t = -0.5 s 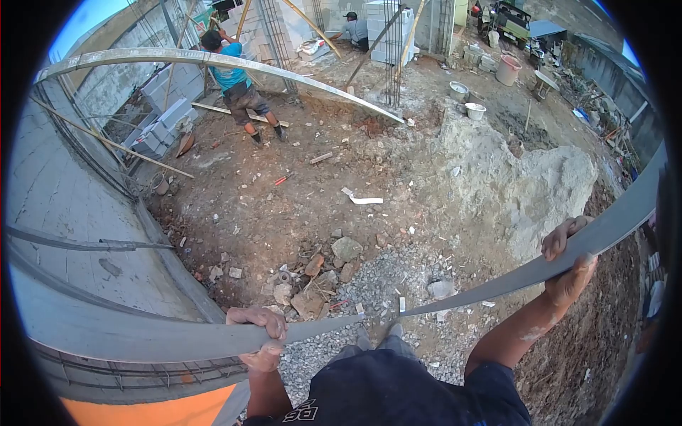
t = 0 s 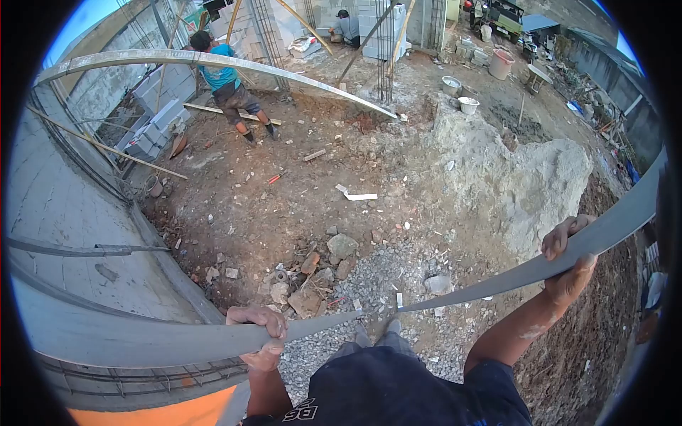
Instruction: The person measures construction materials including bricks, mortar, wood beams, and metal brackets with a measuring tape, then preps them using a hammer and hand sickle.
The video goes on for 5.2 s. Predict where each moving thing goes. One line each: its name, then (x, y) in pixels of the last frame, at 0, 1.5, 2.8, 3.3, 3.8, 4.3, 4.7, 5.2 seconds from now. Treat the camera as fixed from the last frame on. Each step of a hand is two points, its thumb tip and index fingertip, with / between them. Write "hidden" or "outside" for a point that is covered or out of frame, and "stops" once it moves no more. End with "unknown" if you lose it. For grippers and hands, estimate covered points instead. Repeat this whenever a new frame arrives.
long silver metal beam: (160, 342) (162, 350) (168, 334) (181, 329) (181, 329) (182, 325) (185, 323) (193, 314)
long silver metal beam: (591, 241) (586, 240) (596, 234) (606, 239) (606, 236) (608, 237) (616, 230) (629, 218)
left hand: (281, 347)/(256, 319) (285, 348)/(254, 323) (294, 340)/(265, 313) (297, 336)/(269, 308) (296, 336)/(269, 308) (298, 336)/(269, 308) (298, 335)/(270, 306) (293, 327)/(269, 301)
right hand: (589, 258)/(577, 223) (587, 258)/(573, 221) (579, 248)/(579, 220) (583, 255)/(583, 228) stops

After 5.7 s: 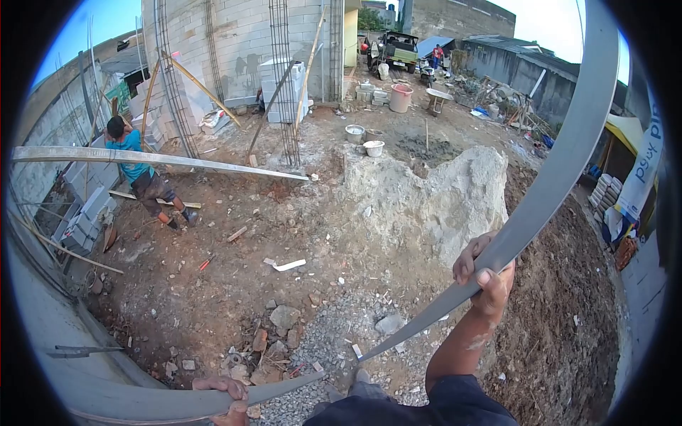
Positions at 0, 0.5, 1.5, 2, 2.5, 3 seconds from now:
long silver metal beam: (158, 405) (20, 211) hidden hidden hidden hidden
long silver metal beam: (536, 208) (492, 179) hidden hidden hidden hidden
left hand: (243, 403)/(216, 386) (229, 385)/(210, 370) (172, 416)/(177, 407) (171, 424)/(179, 415) (173, 424)/(173, 415) (177, 421)/(175, 412)
right hand: (484, 273)/(480, 247) (419, 279)/(413, 250) (216, 412)/(183, 367) outside/(196, 388) outside/(193, 398) (230, 423)/(193, 371)

